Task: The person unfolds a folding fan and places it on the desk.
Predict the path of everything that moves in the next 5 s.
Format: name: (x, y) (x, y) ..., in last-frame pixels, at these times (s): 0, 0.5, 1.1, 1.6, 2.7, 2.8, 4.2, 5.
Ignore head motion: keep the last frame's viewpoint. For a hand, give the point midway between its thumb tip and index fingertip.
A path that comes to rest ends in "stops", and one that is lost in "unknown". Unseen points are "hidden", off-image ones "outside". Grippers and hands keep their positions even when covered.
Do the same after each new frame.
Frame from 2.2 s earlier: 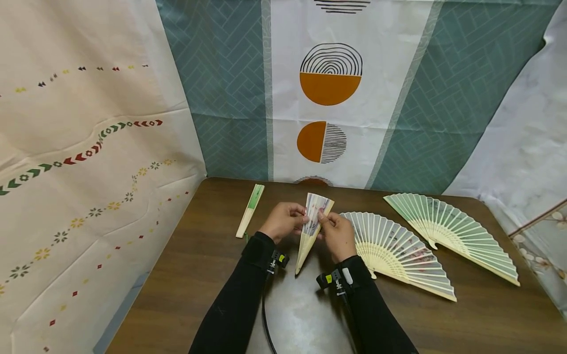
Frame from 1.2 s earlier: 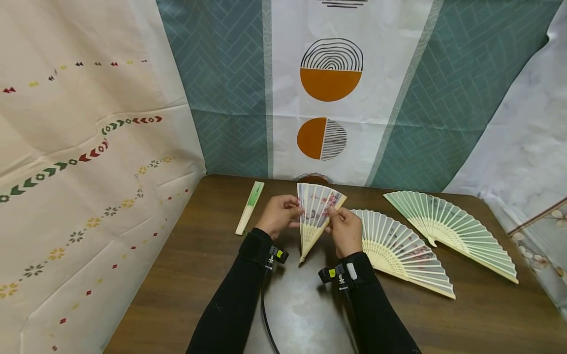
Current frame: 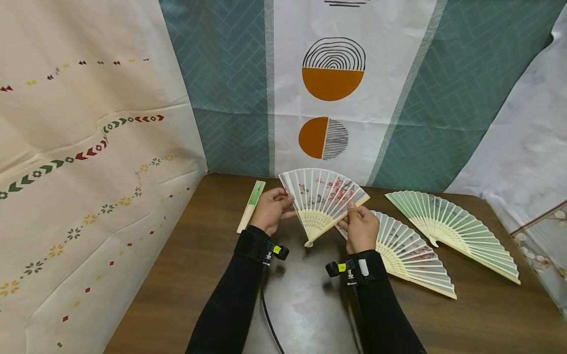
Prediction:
white folding fan with pink flowers: (319, 204) (320, 200) (318, 194) (317, 189) (320, 173) (320, 174) (312, 210) (312, 266)
left hand: (291, 197) (289, 195) (280, 192) (277, 188) (270, 189) (269, 189) (263, 217) (255, 251)
right hand: (345, 203) (349, 203) (353, 204) (355, 203) (366, 205) (365, 204) (362, 245) (366, 306)

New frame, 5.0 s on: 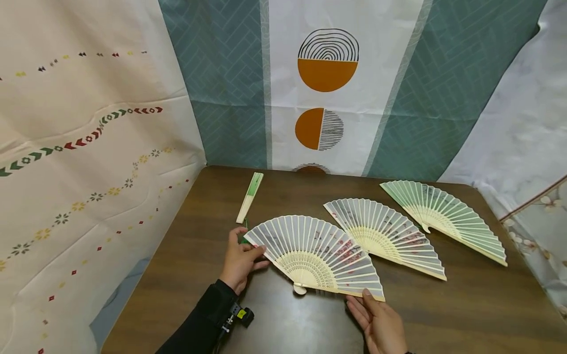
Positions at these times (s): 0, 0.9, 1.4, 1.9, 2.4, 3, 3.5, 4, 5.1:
white folding fan with pink flowers: (309, 254) (307, 272) (307, 273) (306, 274) (299, 274) stops
green folding fan with tassel: (250, 198) (250, 198) (250, 198) (250, 198) (250, 198) (249, 193) (254, 197) (257, 197) (295, 201)
left hand: (253, 239) (251, 255) (249, 254) (248, 246) (255, 205) (249, 205) (246, 205) (251, 210) (292, 215)
right hand: (361, 290) (358, 305) (359, 315) (367, 288) (330, 217) (304, 210) (304, 209) (305, 209) (307, 199)

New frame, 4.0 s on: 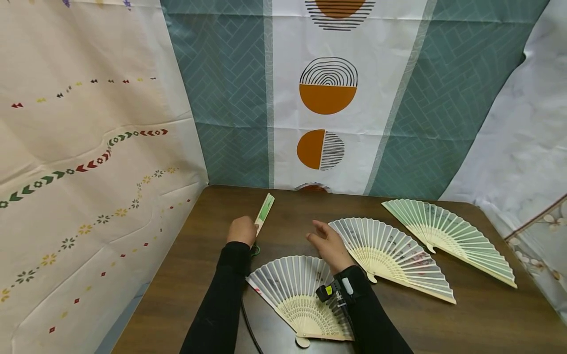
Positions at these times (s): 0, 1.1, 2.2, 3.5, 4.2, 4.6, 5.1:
green folding fan with tassel: (261, 217) (303, 223) (305, 238) (310, 218) (312, 211) (312, 206) (313, 198)
left hand: (253, 229) (296, 235) (305, 224) (290, 217) (285, 212) (281, 210) (276, 206)
right hand: (308, 228) (310, 218) (305, 229) (323, 222) (333, 219) (338, 217) (342, 217)

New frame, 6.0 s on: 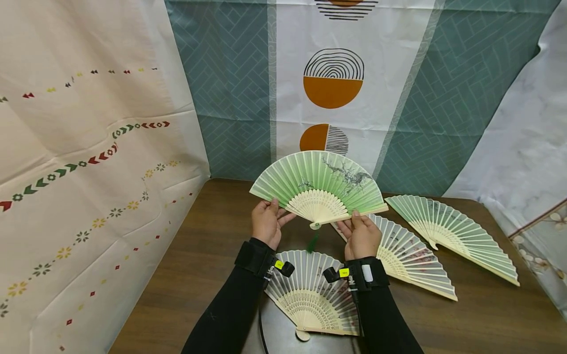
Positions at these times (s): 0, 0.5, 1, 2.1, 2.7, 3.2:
green folding fan with tassel: (318, 188) (317, 183) (303, 184) (261, 206) stops
left hand: (276, 197) (272, 198) (257, 206) (216, 217) (211, 223) (207, 227)
right hand: (350, 212) (352, 210) (337, 211) (294, 214) (297, 213) (302, 218)

